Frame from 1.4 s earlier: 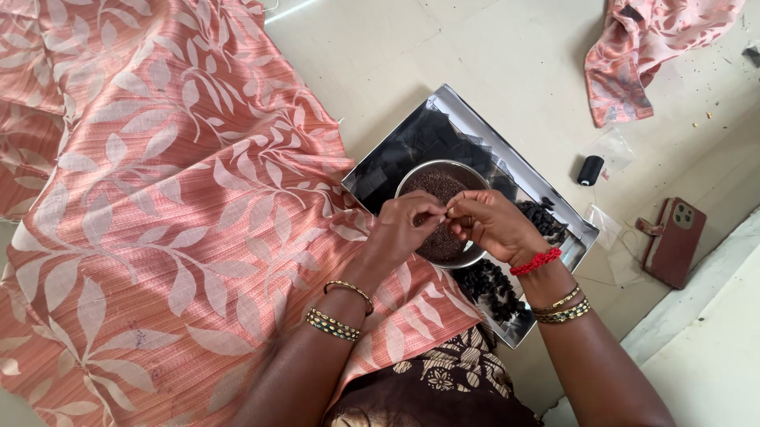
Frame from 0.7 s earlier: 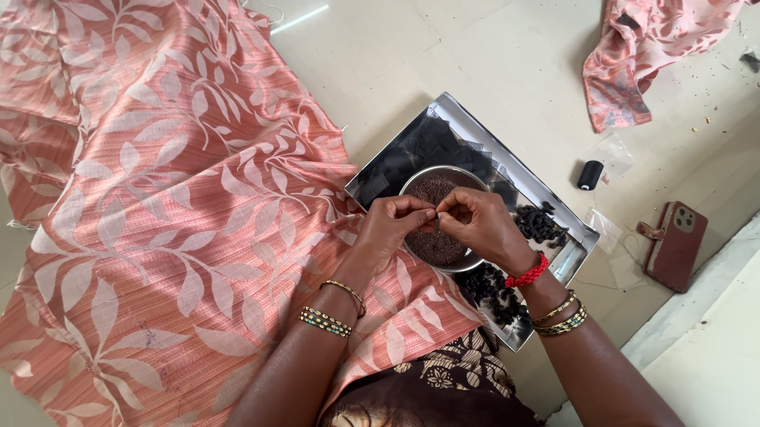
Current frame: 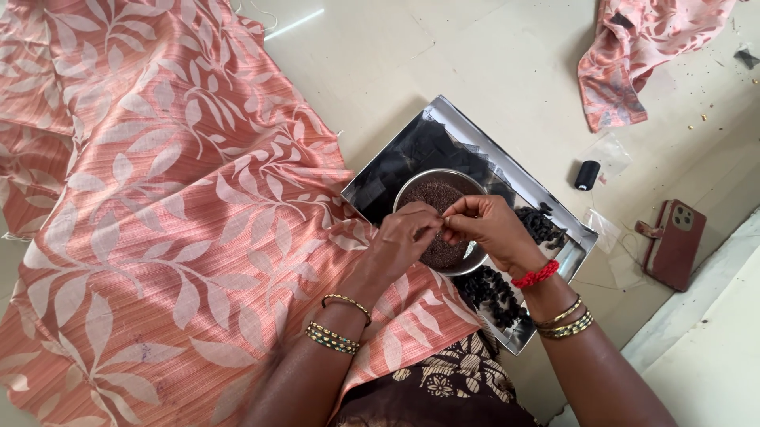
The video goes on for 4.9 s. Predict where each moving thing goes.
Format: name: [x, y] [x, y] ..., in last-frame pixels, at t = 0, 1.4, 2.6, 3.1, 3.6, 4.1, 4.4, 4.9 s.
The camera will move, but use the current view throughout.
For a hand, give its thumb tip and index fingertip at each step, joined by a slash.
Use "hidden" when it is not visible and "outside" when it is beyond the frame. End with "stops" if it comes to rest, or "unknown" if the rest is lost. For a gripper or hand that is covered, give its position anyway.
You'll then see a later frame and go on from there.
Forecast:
left hand: [438, 227]/[439, 223] [428, 219]/[435, 222] [432, 236]/[435, 231] [425, 233]/[427, 223] [423, 235]/[426, 228] [424, 235]/[427, 229] [422, 234]/[427, 228] [415, 215]/[417, 205]
right hand: [448, 220]/[445, 221] [442, 227]/[440, 226] [444, 232]/[441, 232] [530, 220]/[528, 222] [402, 166]/[402, 157] [393, 175]/[401, 154] [403, 165]/[405, 157] [433, 154]/[433, 153]

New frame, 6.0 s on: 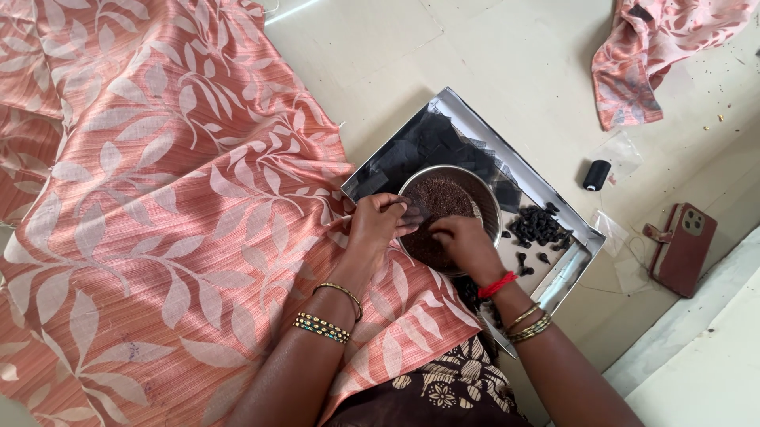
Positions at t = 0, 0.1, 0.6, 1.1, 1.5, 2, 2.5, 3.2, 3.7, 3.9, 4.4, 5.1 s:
black mesh fabric piece: [411, 215] [414, 214] [434, 217] [433, 219] [435, 218] [438, 217] [437, 212] [433, 216] stops
left hand: [403, 203]/[411, 204] [405, 203]/[413, 205] [428, 212]/[437, 210] [430, 216]/[437, 213] [431, 217]/[439, 213] [431, 215]/[438, 212] [432, 216]/[436, 216] [430, 215]/[431, 215] [431, 214]/[434, 215] [431, 216]/[435, 214] [430, 214]/[434, 218] [419, 207]/[427, 212]
right hand: [438, 236]/[431, 228] [443, 235]/[438, 228] [457, 216]/[445, 213] [451, 218]/[438, 211] [451, 218]/[440, 209] [451, 221]/[447, 215] [450, 215]/[448, 213] [441, 217]/[439, 210] [438, 224]/[433, 216] [438, 227]/[432, 217] [438, 226]/[432, 216] [429, 237]/[430, 210]

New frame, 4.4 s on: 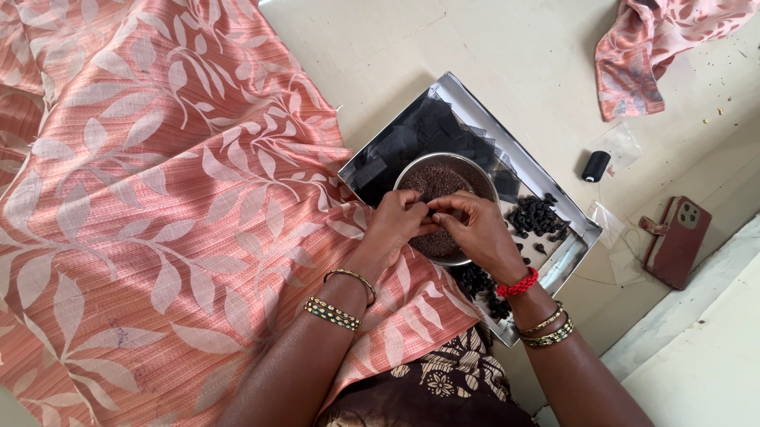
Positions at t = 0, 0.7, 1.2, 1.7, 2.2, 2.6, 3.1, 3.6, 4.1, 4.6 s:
black mesh fabric piece: [430, 213] [428, 209] [424, 210] [431, 202] [441, 206] [442, 201] [443, 202] [441, 204] [443, 207] [449, 207]
left hand: [427, 205]/[431, 209] [416, 198]/[424, 203] [412, 196]/[419, 203] [420, 190]/[425, 193] [433, 192]/[431, 185] [435, 194]/[435, 193] [440, 203]/[438, 197] [437, 207]/[440, 200] [437, 207]/[435, 202] [441, 206]/[447, 195]
right hand: [435, 217]/[430, 207] [427, 229]/[428, 201] [423, 226]/[426, 209] [442, 211]/[438, 204] [461, 202]/[455, 197] [457, 205]/[453, 198] [449, 210]/[441, 196] [449, 211]/[438, 202] [449, 212]/[443, 207] [457, 209]/[448, 205]

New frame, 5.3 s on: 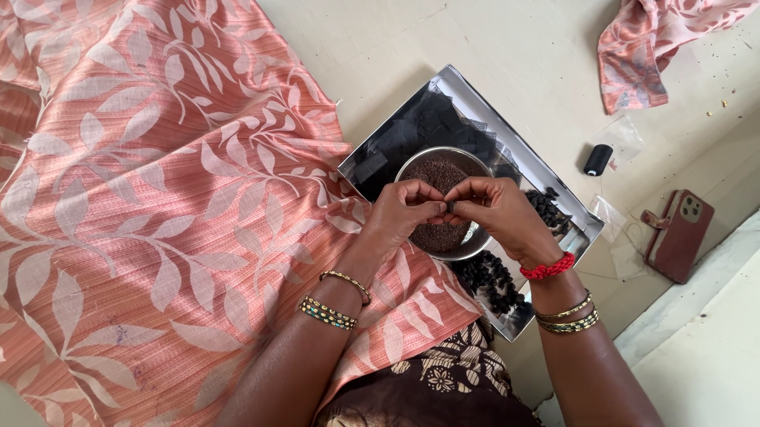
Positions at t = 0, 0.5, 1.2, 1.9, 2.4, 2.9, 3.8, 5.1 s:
left hand: [443, 206]/[443, 202] [442, 200]/[444, 197] [447, 209]/[449, 207] [450, 212]/[453, 208] [445, 194]/[448, 189] [442, 203]/[445, 200] [454, 214]/[452, 211] [446, 197]/[447, 179]
right hand: [453, 207]/[446, 203] [454, 206]/[448, 202] [454, 210]/[450, 208] [465, 202]/[461, 203] [464, 200]/[460, 196] [458, 204]/[455, 201] [469, 202]/[464, 199] [463, 201]/[461, 194]

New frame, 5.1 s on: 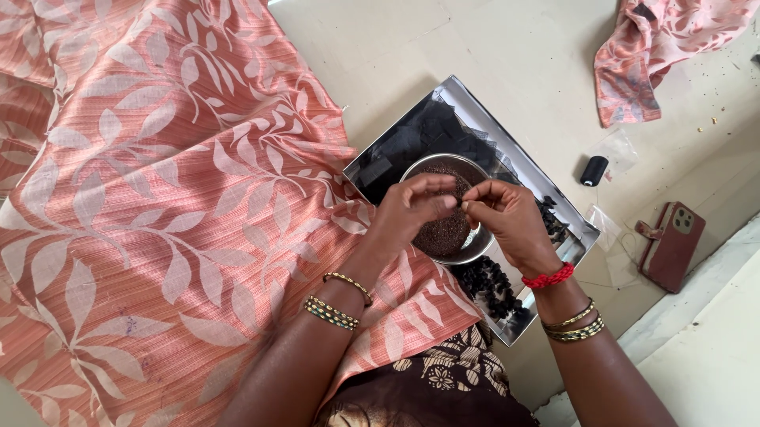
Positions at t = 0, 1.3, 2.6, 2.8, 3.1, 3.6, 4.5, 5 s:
left hand: [452, 202]/[453, 184] [451, 214]/[454, 207] [445, 199]/[450, 199] [450, 212]/[450, 207] [456, 228]/[459, 213] [441, 225]/[443, 215] [435, 216]/[440, 209] [417, 199]/[419, 194]
right hand: [468, 206]/[466, 200] [461, 208]/[458, 207] [458, 202]/[457, 200] [460, 205]/[458, 204] [466, 214]/[464, 213] [526, 193]/[526, 188] [449, 133]/[449, 132] [439, 160]/[438, 155]

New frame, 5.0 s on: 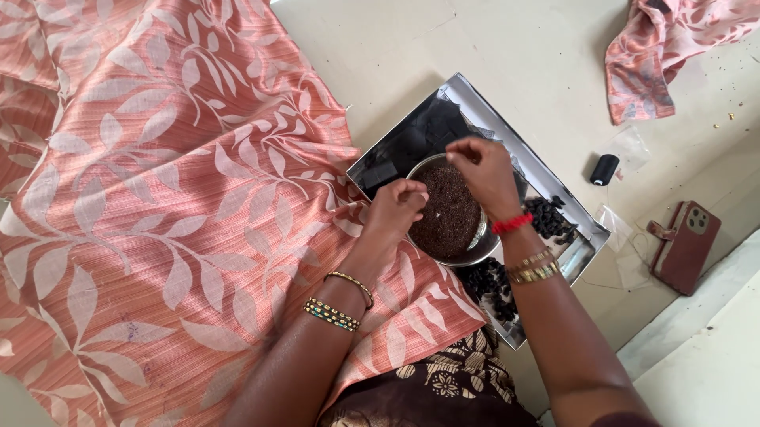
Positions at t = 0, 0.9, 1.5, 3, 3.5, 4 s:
black mesh fabric piece: hidden hidden hidden hidden [441, 142] [433, 171]
left hand: [424, 197]/[427, 192] [426, 200]/[431, 200] [419, 176]/[413, 176] [393, 192]/[389, 194] [392, 189]/[393, 188] [421, 159]/[420, 152]
right hand: [447, 157]/[446, 152] [413, 141]/[417, 125] [456, 139]/[454, 131] [410, 147]/[415, 130] [448, 134]/[448, 131] [449, 172]/[447, 165]

